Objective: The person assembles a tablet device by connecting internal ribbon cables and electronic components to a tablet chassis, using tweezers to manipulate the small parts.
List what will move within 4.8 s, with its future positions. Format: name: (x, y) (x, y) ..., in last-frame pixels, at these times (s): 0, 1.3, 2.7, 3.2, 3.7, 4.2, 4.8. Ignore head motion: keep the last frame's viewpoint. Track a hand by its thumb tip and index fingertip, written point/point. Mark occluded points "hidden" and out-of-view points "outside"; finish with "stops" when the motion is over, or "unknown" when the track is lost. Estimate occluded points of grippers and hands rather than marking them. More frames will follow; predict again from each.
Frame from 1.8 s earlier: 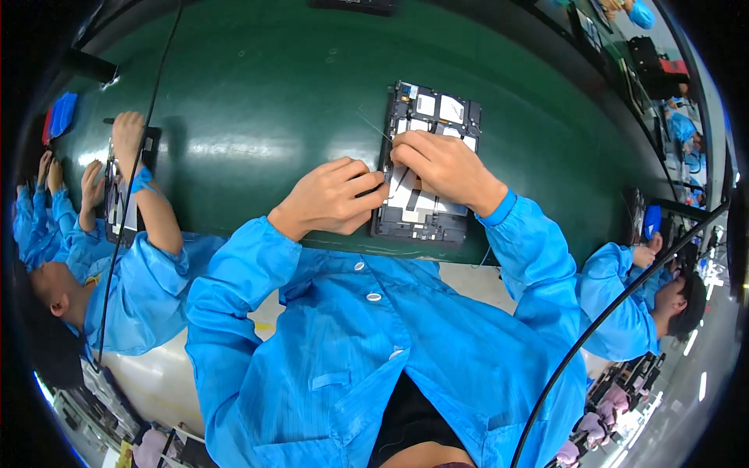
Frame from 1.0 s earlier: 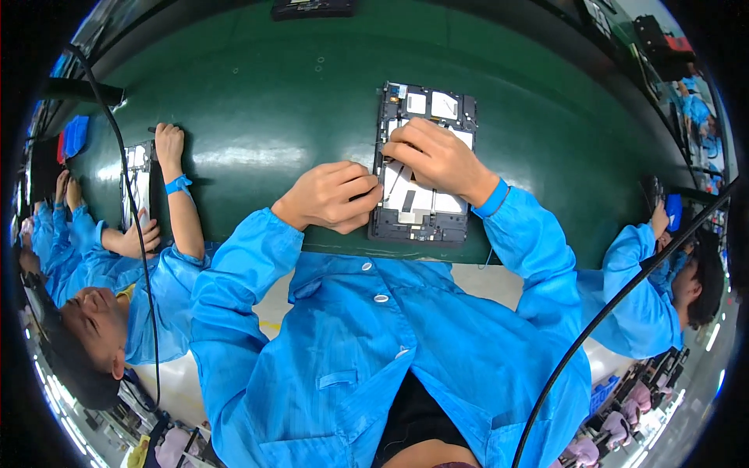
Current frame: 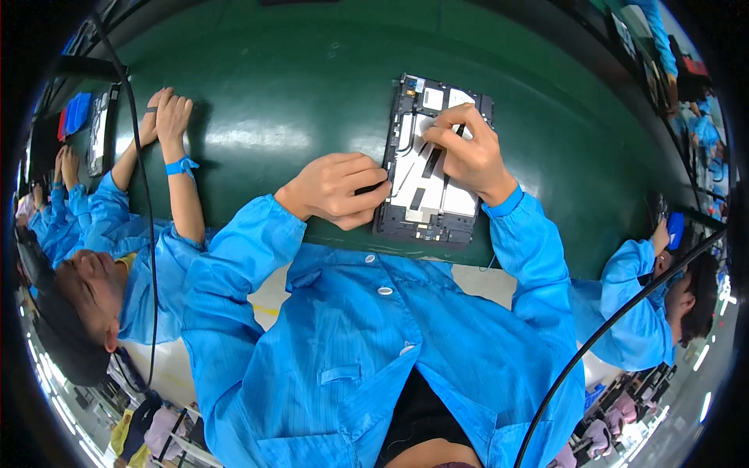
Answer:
black tweezers: (367, 188) (372, 177) (369, 153) (367, 155) (374, 153) stops
left hand: (367, 201)/(386, 186) (373, 191)/(385, 182) (375, 165)/(393, 156) stops
right hand: (444, 142)/(428, 135) (431, 136)/(424, 128) (438, 131)/(421, 123) (429, 131)/(426, 124) (428, 129)/(425, 120) (425, 124)/(419, 114) (423, 122)/(419, 112)

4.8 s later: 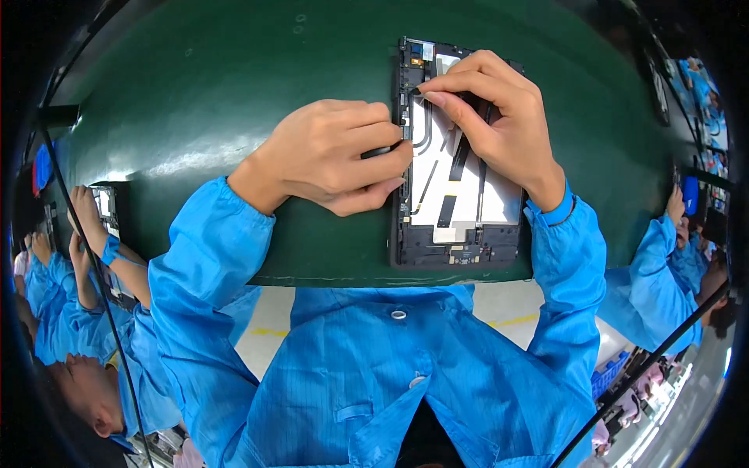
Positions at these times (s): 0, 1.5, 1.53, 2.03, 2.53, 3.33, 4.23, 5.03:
thin antenna cable: (428, 122) (424, 94) (424, 94) (425, 89) (428, 88) (432, 86) stops
black tweezers: (378, 151) (389, 97) (389, 99) (389, 85) hidden hidden hidden hidden
left hand: (382, 174)/(407, 154) (383, 118)/(406, 103) (384, 118)/(406, 103) (389, 110)/(407, 93) (392, 117)/(419, 90) (400, 107)/(415, 87) (396, 102)/(412, 90) (396, 108)/(415, 93)
right hand: (438, 103)/(430, 89) (440, 88)/(429, 74) (439, 88)/(429, 73) (438, 84)/(430, 69) (435, 79)/(430, 64) (449, 66)/(442, 39) (453, 79)/(435, 62) (455, 77)/(449, 69)

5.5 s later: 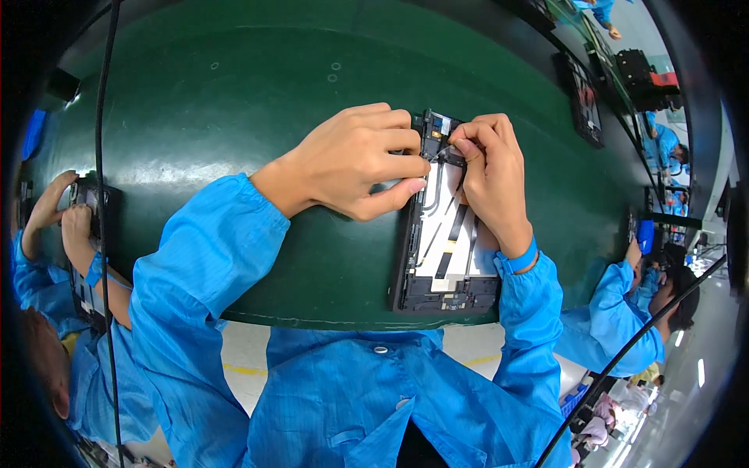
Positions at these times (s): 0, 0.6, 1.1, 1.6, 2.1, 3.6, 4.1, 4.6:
left hand: (406, 183)/(421, 166) (406, 193)/(419, 173) (405, 191)/(419, 170) (408, 183)/(418, 161) (410, 182)/(418, 156) (414, 183)/(423, 156) (419, 185)/(423, 158) (436, 186)/(418, 163)
right hand: (462, 143)/(457, 140) (466, 140)/(462, 138) (462, 139)/(460, 126) (460, 141)/(461, 125) (456, 139)/(460, 124) (460, 138)/(468, 127) (461, 139)/(468, 129) (471, 140)/(477, 125)

